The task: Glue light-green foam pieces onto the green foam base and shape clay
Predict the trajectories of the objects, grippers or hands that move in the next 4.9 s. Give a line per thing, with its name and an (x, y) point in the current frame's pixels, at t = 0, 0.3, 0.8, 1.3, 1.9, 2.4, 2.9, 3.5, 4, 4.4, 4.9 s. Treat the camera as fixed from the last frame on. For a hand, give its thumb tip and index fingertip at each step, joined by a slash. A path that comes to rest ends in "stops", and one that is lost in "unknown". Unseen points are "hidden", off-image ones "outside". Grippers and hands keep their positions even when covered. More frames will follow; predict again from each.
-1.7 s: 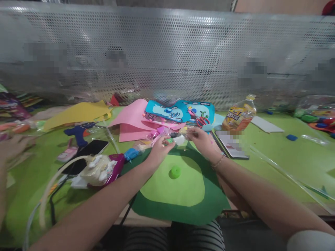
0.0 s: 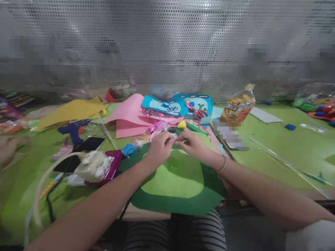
left hand: (173, 139)/(171, 146) (172, 140)/(171, 146) (172, 142)/(168, 147) (175, 141)/(169, 149) (176, 137)/(172, 147) (177, 137)/(178, 137) (176, 135)/(173, 137) stops
right hand: (176, 142)/(179, 145) (179, 142)/(181, 147) (182, 141)/(182, 146) (178, 145)/(182, 150) (181, 136)/(184, 144) (187, 132)/(189, 135) (185, 136)/(183, 138) (184, 137)/(181, 139) (185, 140)/(182, 142) (184, 140)/(182, 143) (185, 137)/(186, 139)

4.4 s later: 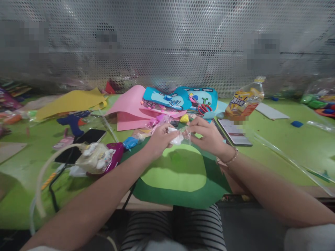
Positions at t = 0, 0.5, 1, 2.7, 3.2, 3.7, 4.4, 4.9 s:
white clay in clear plastic bag: (177, 137) (176, 135) (177, 129) stops
left hand: (182, 133)/(176, 134) (180, 131)/(174, 132) (177, 127)/(173, 127) (177, 128)/(174, 129) stops
right hand: (188, 134)/(185, 137) (189, 131)/(190, 133) (193, 122)/(193, 118) (225, 112)/(214, 122) (192, 122)/(193, 126) (195, 123)/(195, 125) (190, 134)/(189, 136) (196, 131)/(189, 134)

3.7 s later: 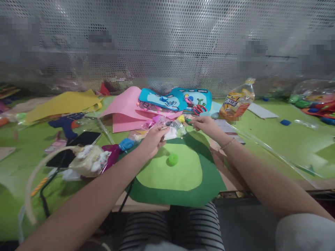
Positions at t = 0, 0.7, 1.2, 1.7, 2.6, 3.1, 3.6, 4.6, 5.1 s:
left hand: (173, 129)/(170, 130) (171, 129)/(170, 131) (172, 130)/(170, 131) (174, 131)/(171, 129) (176, 133)/(171, 131) (177, 134)/(171, 132) (175, 132)/(169, 131) (171, 129)/(166, 126) (173, 130)/(169, 127)
right hand: (191, 123)/(190, 125) (186, 134)/(184, 136) (191, 132)/(185, 135) (187, 128)/(181, 129) (185, 131)/(182, 134) (183, 133)/(180, 134) (190, 122)/(191, 122) (190, 133)/(185, 134) (185, 131)/(178, 131)

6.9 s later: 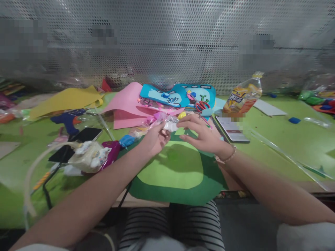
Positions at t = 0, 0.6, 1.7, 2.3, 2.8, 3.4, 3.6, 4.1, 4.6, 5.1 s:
white clay in clear plastic bag: (170, 125) (176, 131) (174, 129) (175, 130) (176, 130) (176, 135) (177, 131) (169, 127) (167, 125) (172, 127)
left hand: (166, 121)/(166, 125) (175, 130)/(176, 131) (173, 127)/(174, 130) (173, 127)/(173, 129) (176, 128)/(173, 134) (178, 134)/(176, 136) (177, 131)/(175, 133) (169, 123)/(170, 126) (170, 126)/(169, 127) (171, 125)/(175, 127)
right hand: (181, 136)/(177, 129) (174, 146)/(170, 140) (183, 129)/(177, 125) (183, 134)/(181, 132) (185, 129)/(181, 131) (180, 140)/(181, 141) (184, 130)/(187, 130) (173, 149)/(165, 140) (168, 157)/(161, 143) (187, 124)/(179, 124)

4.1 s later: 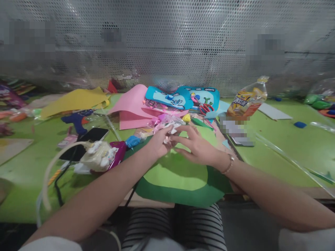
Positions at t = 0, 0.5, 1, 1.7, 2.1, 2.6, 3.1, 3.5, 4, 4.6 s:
white clay in clear plastic bag: (174, 128) (170, 127) (177, 128) (180, 132) (185, 130) (175, 125) (178, 128) (178, 129) (176, 127) (174, 126)
left hand: (174, 125)/(175, 128) (175, 128)/(174, 129) (176, 127)/(180, 129) (183, 130)/(180, 133) (183, 130)/(182, 131) (174, 125)/(177, 127) (176, 123)/(179, 126) (184, 131)/(180, 130) (181, 129)/(178, 129) (175, 124)/(178, 128)
right hand: (178, 151)/(171, 141) (173, 158)/(166, 144) (192, 127)/(184, 126) (187, 135)/(186, 138) (193, 128)/(193, 129) (176, 152)/(169, 140) (197, 123)/(188, 119) (187, 134)/(183, 133) (202, 115)/(202, 118) (174, 155)/(168, 146)

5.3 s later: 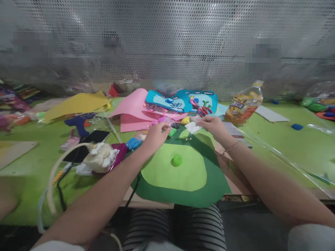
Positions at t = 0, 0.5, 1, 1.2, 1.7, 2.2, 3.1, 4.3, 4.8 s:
light pink clay in clear plastic bag: (156, 124) (159, 128) (161, 128) (160, 114) (179, 128) (175, 127) (182, 132) (183, 137) (184, 131)
left hand: (170, 130)/(170, 129) (159, 131)/(155, 131) (163, 131)/(158, 132) (163, 114)/(163, 118) (181, 126)/(177, 133) (179, 126)/(175, 131) (181, 135)/(174, 131) (182, 144)/(176, 148) (181, 134)/(179, 141)
right hand: (196, 121)/(199, 125) (196, 126)/(193, 122) (191, 130)/(188, 132) (188, 133)/(184, 129) (182, 139)/(183, 134) (182, 138)/(180, 132) (184, 134)/(191, 138) (181, 139)/(185, 144) (184, 134)/(186, 140)

